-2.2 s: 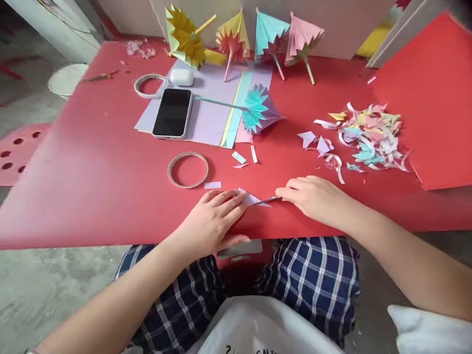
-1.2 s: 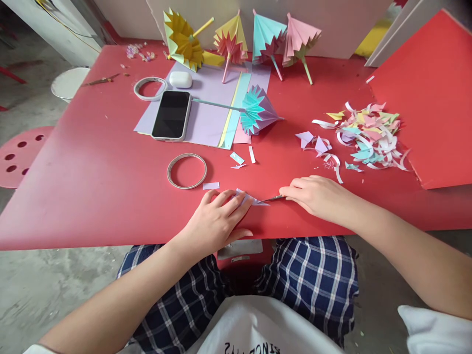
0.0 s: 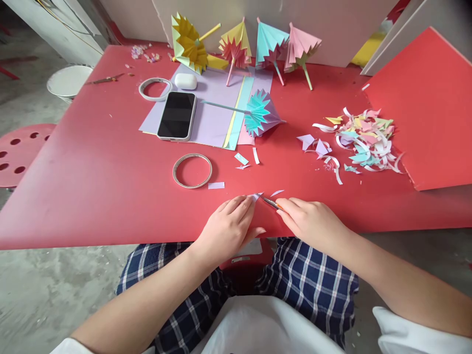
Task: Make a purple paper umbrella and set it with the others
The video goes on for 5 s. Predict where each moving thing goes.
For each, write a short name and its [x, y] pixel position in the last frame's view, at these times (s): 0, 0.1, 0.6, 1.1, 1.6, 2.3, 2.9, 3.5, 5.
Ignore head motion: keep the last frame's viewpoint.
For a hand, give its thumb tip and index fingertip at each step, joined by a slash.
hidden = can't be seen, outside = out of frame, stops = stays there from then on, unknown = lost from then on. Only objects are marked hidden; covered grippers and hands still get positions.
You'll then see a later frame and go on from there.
orange utility knife: [276, 205] [276, 205] [276, 204] [276, 205] [282, 210] [302, 208] [272, 202] [269, 205] [297, 211]
purple paper piece: [254, 198] [254, 198] [255, 197] [255, 197] [256, 197] [248, 196] [245, 197] [250, 193] [242, 197]
left hand: [261, 230]/[258, 202] [261, 231]/[258, 202] [262, 232]/[259, 201] [264, 234]/[259, 204] [263, 233]/[258, 203] [259, 229]/[251, 200] [271, 231]/[258, 195] [275, 235]/[259, 200] [259, 212]/[254, 194]
right hand: [281, 211]/[281, 206] [282, 210]/[281, 207] [282, 209]/[279, 204] [283, 210]/[282, 207] [289, 215]/[286, 212] [298, 209]/[294, 206] [276, 209]/[274, 202] [274, 212]/[273, 207] [292, 210]/[287, 206]

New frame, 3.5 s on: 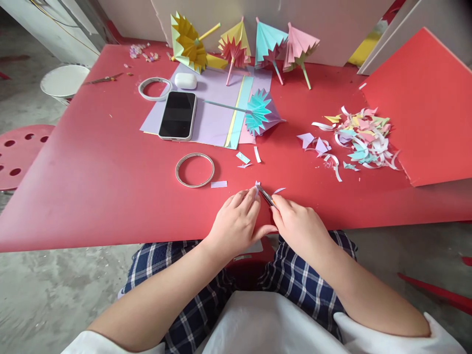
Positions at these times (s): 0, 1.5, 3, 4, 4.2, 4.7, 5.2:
orange utility knife: [271, 203] [299, 208] [295, 197] [304, 203] [300, 204] [293, 200] [273, 189]
purple paper piece: [252, 191] [244, 195] [240, 201] [249, 198] [251, 200] [255, 191] [254, 193]
left hand: [278, 232]/[261, 198] [262, 209]/[257, 191] [238, 271]/[248, 239] [247, 203]/[256, 196] [253, 198]/[254, 190] [263, 230]/[260, 194] [271, 235]/[257, 197]
right hand: [277, 209]/[275, 205] [294, 207]/[289, 203] [303, 180]/[299, 182] [304, 189]/[297, 187] [301, 192]/[294, 189] [288, 198]/[283, 195] [270, 192]/[266, 188]

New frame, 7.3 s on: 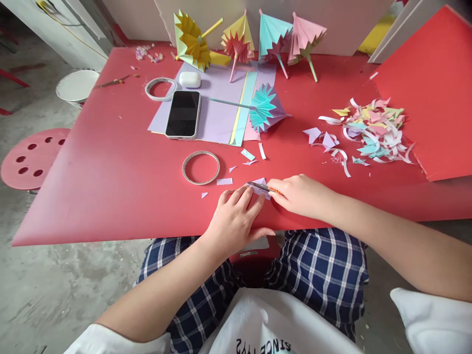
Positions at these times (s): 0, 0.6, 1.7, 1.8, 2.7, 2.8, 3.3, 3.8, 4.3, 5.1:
orange utility knife: [271, 190] [271, 191] [269, 190] [269, 191] [274, 192] [275, 192] [277, 194] [281, 196] [287, 200] [293, 204]
right hand: [273, 191]/[271, 190] [273, 193]/[270, 190] [273, 193]/[269, 188] [273, 192]/[270, 189] [280, 194]/[280, 195] [281, 194]/[282, 197] [283, 196]/[283, 198] [286, 199]/[287, 200] [294, 203]/[294, 205] [299, 208]/[302, 211]

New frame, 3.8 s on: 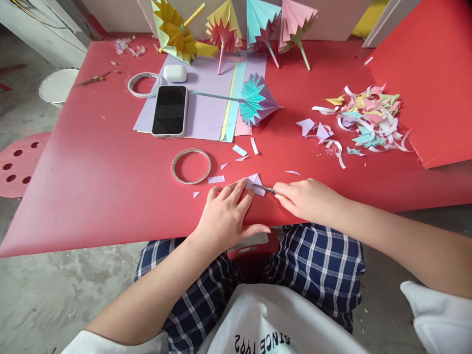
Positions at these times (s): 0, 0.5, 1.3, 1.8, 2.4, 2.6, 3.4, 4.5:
orange utility knife: [274, 192] [281, 195] [288, 199] [306, 195] [310, 172] [323, 164] [339, 171] [339, 171]
purple paper piece: [256, 187] [256, 186] [256, 185] [252, 189] [255, 192] [262, 188] [267, 188] hidden
thin tape roll: [191, 166] [191, 166] [191, 166] [191, 166] [191, 166] [191, 166] [187, 168] [237, 188]
purple paper triangle: hidden hidden hidden [253, 179] [289, 163] [297, 164] stops
left hand: [271, 231]/[254, 188] [270, 230]/[253, 189] [268, 227]/[254, 190] [267, 233]/[254, 190] [274, 232]/[263, 194] [283, 229]/[269, 189] [185, 185]/[192, 182] [242, 212]/[254, 205]
right hand: [281, 195]/[281, 195] [289, 198]/[289, 200] [294, 202]/[297, 205] [296, 195]/[295, 197] [304, 171]/[301, 171] [315, 165]/[313, 162] [278, 183]/[269, 180] [259, 204]/[254, 201]

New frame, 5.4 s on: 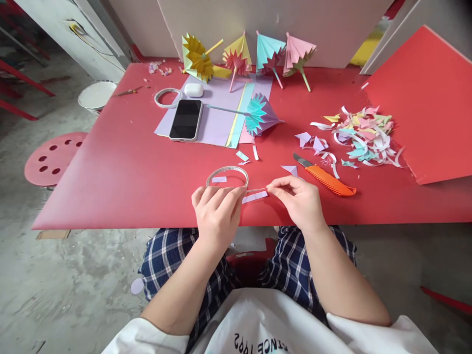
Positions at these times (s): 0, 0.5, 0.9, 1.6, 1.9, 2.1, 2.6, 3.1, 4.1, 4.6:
thin tape roll: [227, 185] [224, 193] [224, 193] [213, 183] [222, 184] [226, 191] [232, 198] [226, 183] [177, 169] [179, 173]
white tape strip: [256, 190] [259, 193] [257, 195] [245, 174] [245, 187] [245, 191] [245, 198] [253, 191] [268, 188] [260, 193]
left hand: [239, 195]/[245, 191] [240, 201]/[246, 198] [240, 203]/[244, 201] [232, 200]/[236, 201] [238, 203]/[241, 204] [239, 202]/[240, 197] [238, 201]/[240, 202] [246, 196]/[250, 187] [207, 175]/[208, 170] [256, 187]/[249, 195]
right hand: [271, 188]/[270, 187] [276, 188]/[275, 184] [275, 190]/[271, 180] [272, 185]/[278, 165] [254, 196]/[244, 187] [254, 194]/[249, 193] [254, 197]/[249, 197] [257, 195]/[255, 196] [286, 175]/[266, 177] [271, 193]/[253, 184]

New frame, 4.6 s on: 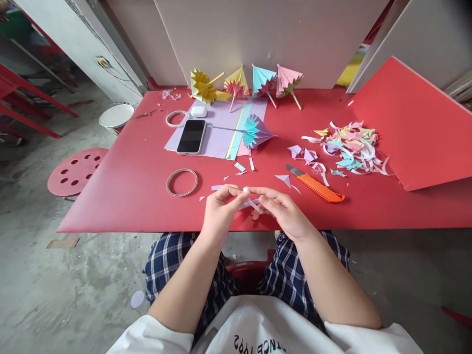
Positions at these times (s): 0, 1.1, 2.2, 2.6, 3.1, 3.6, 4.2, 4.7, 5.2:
left hand: [248, 193]/[243, 200] [236, 195]/[235, 187] [241, 198]/[242, 195] [243, 195]/[238, 195] [240, 195]/[235, 194] [240, 199]/[238, 198] stops
right hand: [260, 197]/[247, 190] [267, 194]/[264, 199] [268, 194]/[271, 201] [271, 188]/[266, 181] [269, 189]/[270, 175] [268, 195]/[269, 176] [267, 198]/[265, 179] [267, 197]/[264, 179] [266, 197]/[260, 185]

